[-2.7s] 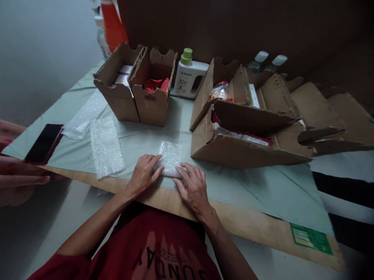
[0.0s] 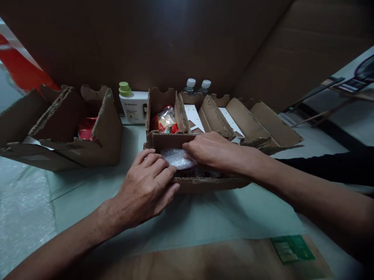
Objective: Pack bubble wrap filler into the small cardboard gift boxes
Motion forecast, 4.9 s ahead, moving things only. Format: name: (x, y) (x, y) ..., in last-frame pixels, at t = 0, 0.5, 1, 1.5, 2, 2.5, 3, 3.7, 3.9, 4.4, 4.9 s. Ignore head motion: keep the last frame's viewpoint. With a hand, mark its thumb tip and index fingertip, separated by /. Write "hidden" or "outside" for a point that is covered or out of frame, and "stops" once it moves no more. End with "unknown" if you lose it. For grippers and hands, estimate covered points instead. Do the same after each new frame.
bubble wrap sheet: (178, 159) (174, 162) (181, 162) (163, 185) (155, 203) (136, 174) (141, 170) (133, 125) stops
cardboard box with white and maroon pouch: (196, 165) (194, 167) (199, 169) (181, 196) (186, 251) (139, 207) (130, 193) (95, 138) stops
left hand: (176, 182)/(177, 173) (177, 181)/(176, 173) (149, 196)/(136, 162) (146, 239)/(141, 199) outside/(120, 219) (98, 202)/(104, 173) (127, 238)/(113, 192) (115, 185)/(108, 167) (127, 190)/(126, 171) (124, 176)/(124, 161) (118, 176)/(120, 162)
right hand: (187, 152)/(191, 155) (178, 145)/(186, 149) (272, 191)/(277, 171) (207, 219)/(206, 194) (230, 260)/(221, 213) (174, 253)/(183, 217) (160, 218)/(165, 200) (155, 207)/(156, 193) (154, 212)/(151, 205) (157, 137)/(154, 130) (129, 143)/(123, 129)

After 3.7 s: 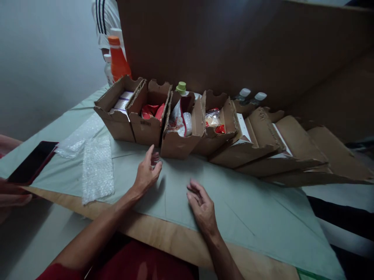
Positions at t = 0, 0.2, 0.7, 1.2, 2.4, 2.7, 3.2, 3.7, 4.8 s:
cardboard box with red snack packets: (151, 114) (151, 114) (151, 114) (151, 114) (172, 189) (176, 186) (207, 162) stops
bubble wrap sheet: (98, 169) (98, 169) (98, 169) (98, 169) (98, 169) (98, 169) (98, 169) (99, 170) (177, 202)
left hand: (161, 163)/(157, 148) (169, 170)/(170, 155) (167, 158)/(168, 147) (165, 157)/(167, 147) (124, 195)/(126, 180) (138, 199)/(140, 186) (130, 187)/(131, 172) (103, 194)/(107, 192) (152, 205)/(162, 197)
right hand: (189, 191)/(190, 181) (188, 194)/(184, 189) (206, 134)/(205, 128) (188, 132)/(187, 120) (238, 207)/(232, 190) (201, 224)/(202, 212) (213, 204)/(213, 196) (148, 213)/(147, 197) (199, 221)/(195, 206)

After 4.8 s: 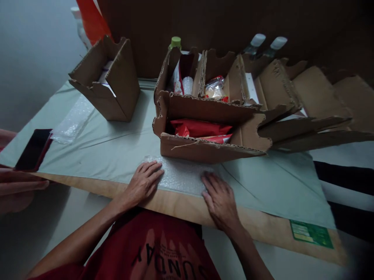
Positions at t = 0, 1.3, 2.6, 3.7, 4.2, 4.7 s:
bubble wrap sheet: (180, 176) (148, 176) (144, 161) (139, 178) (169, 202) (177, 128)
left hand: (156, 180)/(165, 173) (129, 175)/(143, 161) (134, 172)/(138, 166) (140, 184)/(144, 177) (163, 203)/(171, 191) (164, 148)/(172, 145)
right hand: (202, 190)/(198, 178) (156, 202)/(152, 194) (152, 172)/(148, 168) (147, 182)/(143, 180) (188, 205)/(180, 208) (185, 126)/(180, 131)

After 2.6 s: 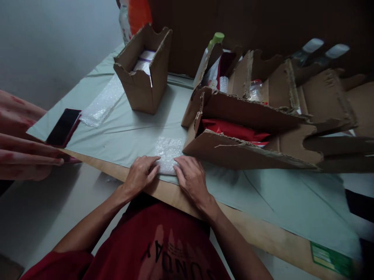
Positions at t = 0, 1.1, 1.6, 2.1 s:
bubble wrap sheet: (168, 156) (165, 172) (204, 201) (215, 129)
left hand: (156, 165)/(160, 159) (165, 178)/(168, 172) (193, 201)/(205, 191) (201, 146)/(213, 145)
right hand: (175, 168)/(170, 163) (172, 177)/(167, 175) (221, 208)/(213, 210) (225, 127)/(218, 131)

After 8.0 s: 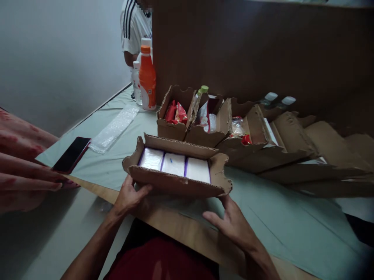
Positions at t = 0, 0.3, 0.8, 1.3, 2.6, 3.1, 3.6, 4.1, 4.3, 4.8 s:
cardboard box with white and purple packs: (176, 168) (210, 159) (207, 161) stops
bubble wrap sheet: (113, 131) (113, 131) (113, 129) (147, 174) (188, 209) (187, 203) (191, 203) (195, 225) (189, 206) (184, 200)
left hand: (151, 182)/(144, 173) (180, 167)/(174, 151) (103, 140)/(104, 138) (161, 194)/(162, 190) (164, 206)/(162, 186) (167, 198)/(175, 195) (168, 198)/(173, 194) (165, 207)/(172, 200) (163, 192)/(165, 178) (163, 192)/(168, 190)
right hand: (208, 201)/(211, 177) (221, 190)/(226, 182) (214, 202)/(214, 196) (165, 192)/(165, 178) (208, 216)/(203, 201) (191, 207)/(184, 197) (224, 233)/(218, 219) (231, 223)/(223, 215) (222, 207)/(218, 201) (183, 209)/(179, 195)

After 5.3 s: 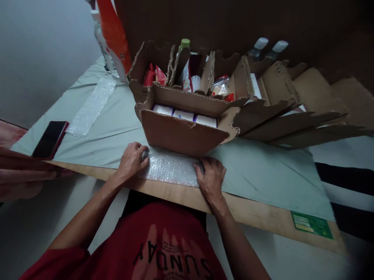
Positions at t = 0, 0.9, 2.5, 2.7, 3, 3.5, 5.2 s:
cardboard box with white and purple packs: (186, 122) (186, 122) (186, 122) (186, 122) (187, 123) (257, 106) (104, 95)
bubble wrap sheet: (171, 167) (203, 110) (192, 117) (192, 113) (187, 116) (248, 97) (102, 90)
left hand: (146, 157)/(148, 151) (151, 92)/(150, 92) (177, 101)/(167, 113) (136, 88)/(140, 81) (156, 127)/(154, 112) (177, 126)/(165, 85) (116, 123)/(78, 110)
right hand: (197, 163)/(198, 160) (266, 98)/(264, 92) unknown

